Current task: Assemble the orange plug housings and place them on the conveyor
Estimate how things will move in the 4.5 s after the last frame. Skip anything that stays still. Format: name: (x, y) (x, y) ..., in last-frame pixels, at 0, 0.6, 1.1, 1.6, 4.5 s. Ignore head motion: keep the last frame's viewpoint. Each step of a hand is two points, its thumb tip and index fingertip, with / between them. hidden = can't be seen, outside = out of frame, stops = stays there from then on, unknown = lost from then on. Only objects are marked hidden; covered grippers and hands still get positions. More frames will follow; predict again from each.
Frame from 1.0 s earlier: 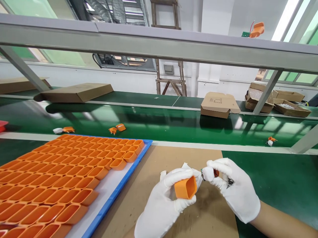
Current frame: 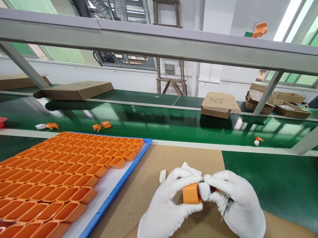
orange plug housing shell: (191, 194) (194, 194) (196, 188) (184, 172) (190, 186)
white-padded circuit board with wired orange plug cap: (205, 191) (206, 192) (203, 187) (214, 171) (215, 176)
metal tweezers: (227, 208) (220, 213) (204, 229) (235, 178) (236, 184)
left hand: (202, 202)/(202, 182) (202, 204)/(203, 181) (205, 195)/(204, 176) (190, 176)/(190, 165) (199, 197)/(193, 175)
right hand: (209, 189)/(201, 179) (210, 190)/(197, 187) (214, 197)/(204, 187) (215, 177)/(208, 170) (213, 181)/(211, 171)

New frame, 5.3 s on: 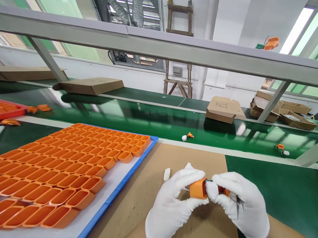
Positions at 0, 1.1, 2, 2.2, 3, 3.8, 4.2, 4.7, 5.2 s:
orange plug housing shell: (198, 189) (202, 194) (206, 206) (203, 198) (204, 207) (203, 190) (203, 188) (202, 185) (203, 189)
white-padded circuit board with wired orange plug cap: (214, 190) (218, 196) (219, 216) (216, 209) (210, 226) (207, 199) (205, 198) (204, 195) (209, 197)
metal tweezers: (238, 204) (217, 234) (235, 194) (225, 185) hidden (238, 210) (236, 210) (222, 180) hidden
left hand: (204, 197)/(205, 179) (206, 200)/(209, 182) (217, 221)/(217, 195) (211, 206)/(211, 184) (217, 212)/(218, 191) (202, 191)/(208, 178) (206, 193)/(207, 177) (201, 194)/(206, 176) (202, 196)/(209, 181)
right hand: (216, 192)/(214, 178) (213, 196)/(205, 183) (210, 207)/(204, 212) (208, 200)/(212, 208) (197, 208)/(207, 214) (219, 190)/(205, 183) (216, 190)/(204, 183) (222, 189)/(210, 168) unknown

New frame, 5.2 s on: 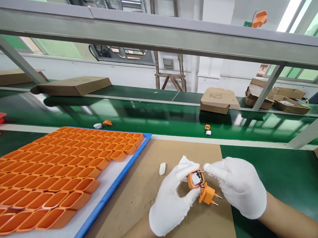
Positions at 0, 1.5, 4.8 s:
orange plug housing shell: (196, 179) (199, 184) (192, 195)
white-padded circuit board with wired orange plug cap: (201, 186) (205, 191) (209, 186)
metal tweezers: hidden (206, 176) (224, 179)
left hand: (195, 186)/(201, 171) (197, 187)/(206, 173) (210, 177)/(211, 192)

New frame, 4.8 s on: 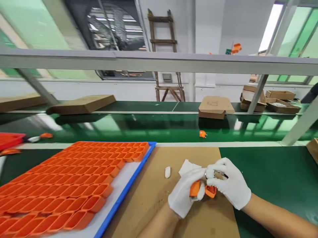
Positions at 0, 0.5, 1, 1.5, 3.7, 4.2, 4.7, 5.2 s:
orange plug housing shell: (195, 188) (196, 182) (192, 172) (195, 170) (197, 176) (197, 180) (198, 180) (202, 181)
white-padded circuit board with wired orange plug cap: (210, 182) (209, 186) (214, 170) (213, 174) (211, 173) (209, 176) (208, 179) (214, 182)
metal tweezers: (223, 175) (218, 186) (224, 164) (220, 165) (224, 180) (223, 186) (221, 191) (213, 206)
left hand: (209, 171)/(211, 186) (216, 178)/(210, 179) (196, 172)/(197, 165) (201, 176)/(196, 166) (200, 183)/(201, 169) (201, 184)/(204, 172) (203, 186)/(205, 174) (207, 188)/(206, 174)
right hand: (211, 181)/(209, 178) (208, 186)/(203, 175) (212, 161)/(210, 167) (208, 165)/(209, 173) (213, 176)/(210, 166) (210, 179)/(208, 168) (211, 179)/(203, 174) (213, 183)/(205, 171)

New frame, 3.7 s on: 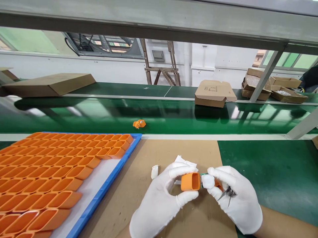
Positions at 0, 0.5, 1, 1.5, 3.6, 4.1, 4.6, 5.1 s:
orange plug housing shell: (190, 182) (190, 189) (192, 190) (196, 190) (201, 201) (196, 191) (205, 191) (198, 187)
white-padded circuit board with wired orange plug cap: (209, 182) (207, 189) (205, 190) (213, 191) (213, 213) (208, 186) (209, 186) (204, 185)
metal tweezers: (228, 194) (227, 205) (223, 210) (210, 225) (216, 182) (231, 187) (210, 221) (223, 205)
left hand: (194, 191)/(196, 174) (196, 193)/(199, 179) (198, 196)/(201, 183) (202, 197)/(202, 181) (210, 205)/(209, 184) (200, 191)/(203, 178) (200, 189)/(210, 179) (196, 188)/(199, 178)
right hand: (211, 184)/(208, 173) (208, 189)/(206, 178) (209, 189)/(199, 183) (211, 191)/(201, 175) (197, 194)/(205, 201) (214, 187)/(208, 197) (221, 194)/(217, 192) (211, 187)/(208, 196)

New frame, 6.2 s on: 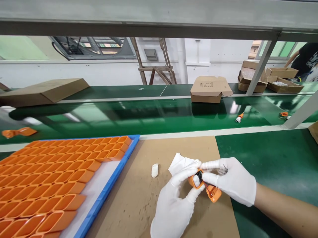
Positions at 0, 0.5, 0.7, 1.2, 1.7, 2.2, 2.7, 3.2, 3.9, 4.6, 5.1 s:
orange plug housing shell: (196, 180) (197, 182) (187, 169) (189, 180) (187, 175) (190, 183) (193, 187) (196, 179) (200, 191) (199, 193) (197, 186)
white-padded circuit board with wired orange plug cap: (203, 183) (204, 180) (206, 170) (203, 171) (207, 173) (203, 181) (205, 185) (206, 189) (209, 196) (206, 209) (203, 199)
metal tweezers: (221, 171) (215, 191) (226, 173) (220, 178) (224, 183) (219, 201) (216, 208) (220, 193) (225, 175) (219, 171) (215, 168)
left hand: (197, 183)/(196, 171) (192, 181)/(200, 173) (189, 173)/(187, 162) (193, 184)/(200, 176) (186, 180)/(188, 169) (191, 184)/(196, 173) (196, 185)/(202, 176) (197, 184)/(199, 173) (201, 192)/(203, 185) (209, 195)/(205, 174) (204, 185)/(205, 178)
right hand: (198, 178)/(194, 176) (211, 186)/(210, 196) (214, 174)/(217, 184) (206, 177)/(199, 154) (212, 172)/(199, 160) (210, 177)/(200, 166) (215, 180)/(209, 178) unknown

